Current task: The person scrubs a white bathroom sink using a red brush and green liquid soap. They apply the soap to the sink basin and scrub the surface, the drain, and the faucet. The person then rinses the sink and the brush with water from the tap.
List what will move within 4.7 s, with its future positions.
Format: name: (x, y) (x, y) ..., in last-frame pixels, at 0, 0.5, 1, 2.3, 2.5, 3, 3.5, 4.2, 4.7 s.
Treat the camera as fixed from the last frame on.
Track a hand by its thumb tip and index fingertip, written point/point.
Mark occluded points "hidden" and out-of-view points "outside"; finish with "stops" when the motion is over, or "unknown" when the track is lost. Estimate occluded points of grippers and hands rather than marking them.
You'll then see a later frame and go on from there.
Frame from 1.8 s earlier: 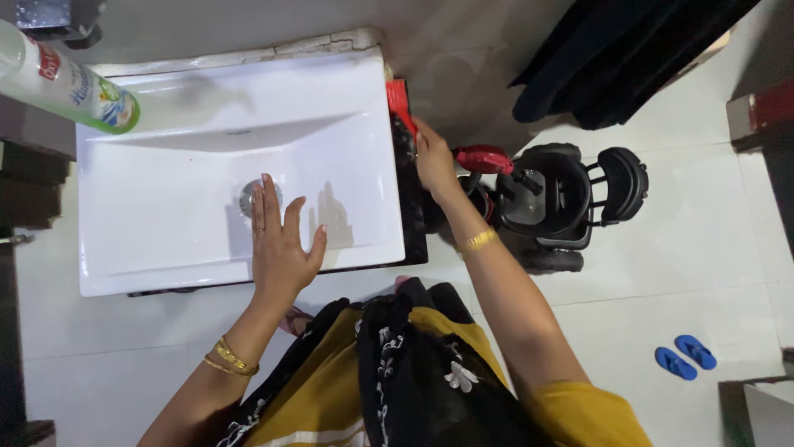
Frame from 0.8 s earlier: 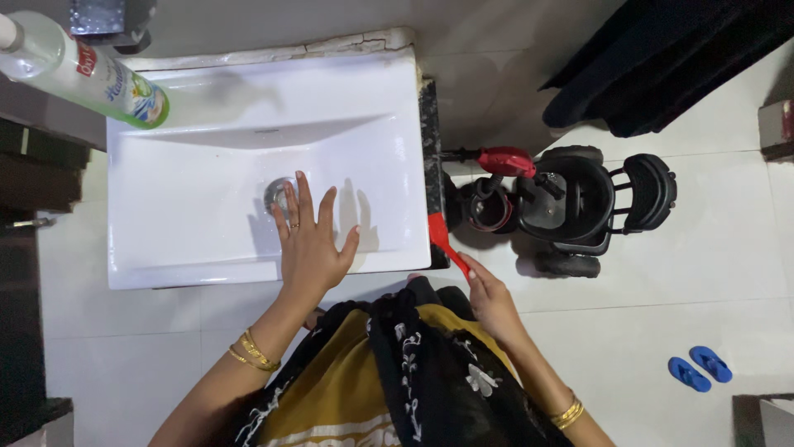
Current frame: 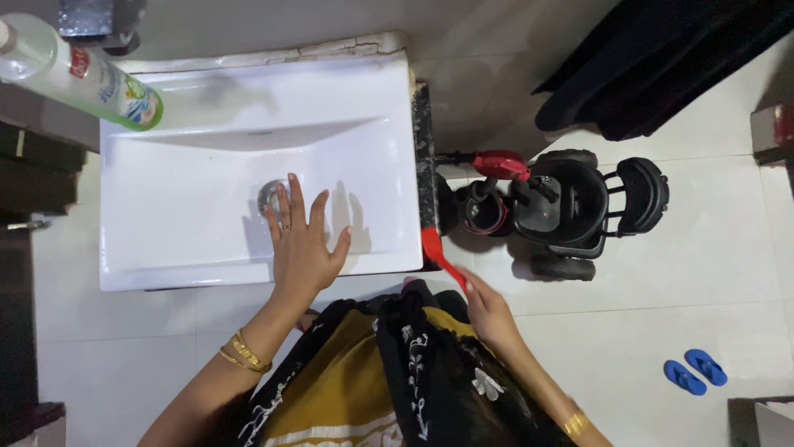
red scrub brush: (447, 267) (431, 179) (425, 141) (431, 90) (440, 91) (435, 88) (438, 162) (445, 256) (446, 252)
right hand: (467, 285)/(456, 269) (443, 188)/(437, 171) (435, 150)/(430, 133) (440, 108)/(441, 127) (450, 108)/(455, 133) (449, 101)/(452, 130) (450, 167)/(447, 198) (462, 267)/(472, 301) (457, 266)/(460, 297)

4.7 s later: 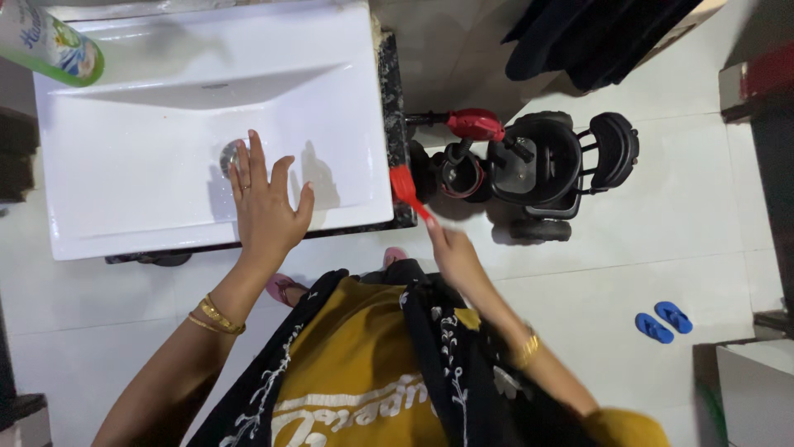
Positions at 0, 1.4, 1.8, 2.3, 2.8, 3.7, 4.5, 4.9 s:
red scrub brush: (421, 210) outside (280, 155) (261, 173) (255, 151) (282, 205) (298, 202) (299, 203)
left hand: (309, 186)/(291, 161) (218, 166)/(206, 142) (191, 141)/(191, 106) (217, 156)/(223, 133) (249, 168)/(257, 162) (253, 138)/(267, 138) (265, 116)/(295, 116) (263, 130)/(276, 120)
right hand: (432, 223)/(435, 255) outside (305, 167)/(294, 212) (275, 182)/(308, 194) (213, 120)/(223, 115) (262, 57)/(232, 45) outside (225, 106)/(212, 110)

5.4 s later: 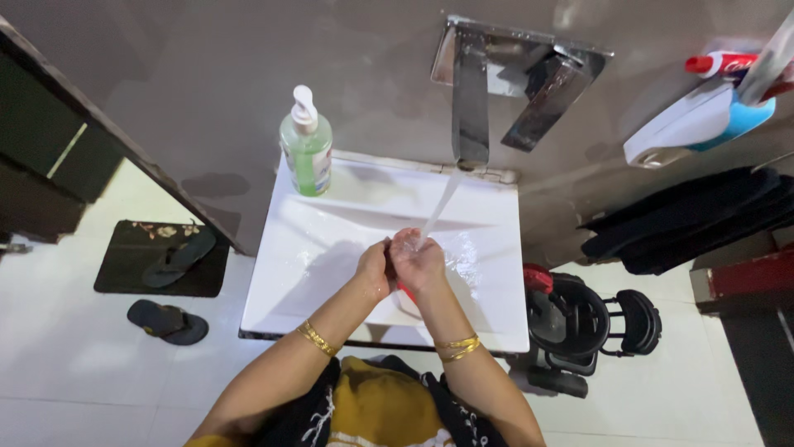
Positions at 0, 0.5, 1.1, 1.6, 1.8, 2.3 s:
red scrub brush: (407, 292) (421, 307) (405, 300) (377, 261) (344, 254) (217, 257)
left hand: (387, 241)/(405, 240) (407, 244)/(419, 243) (387, 288)/(392, 281) (358, 273)/(355, 264) (318, 267)/(312, 258) (247, 272)/(247, 261)
right hand: (420, 238)/(417, 234) (490, 23)/(475, 22) (409, 233)/(393, 228) (419, 207)/(406, 200) (425, 219)/(417, 211) (302, 259)/(285, 268)

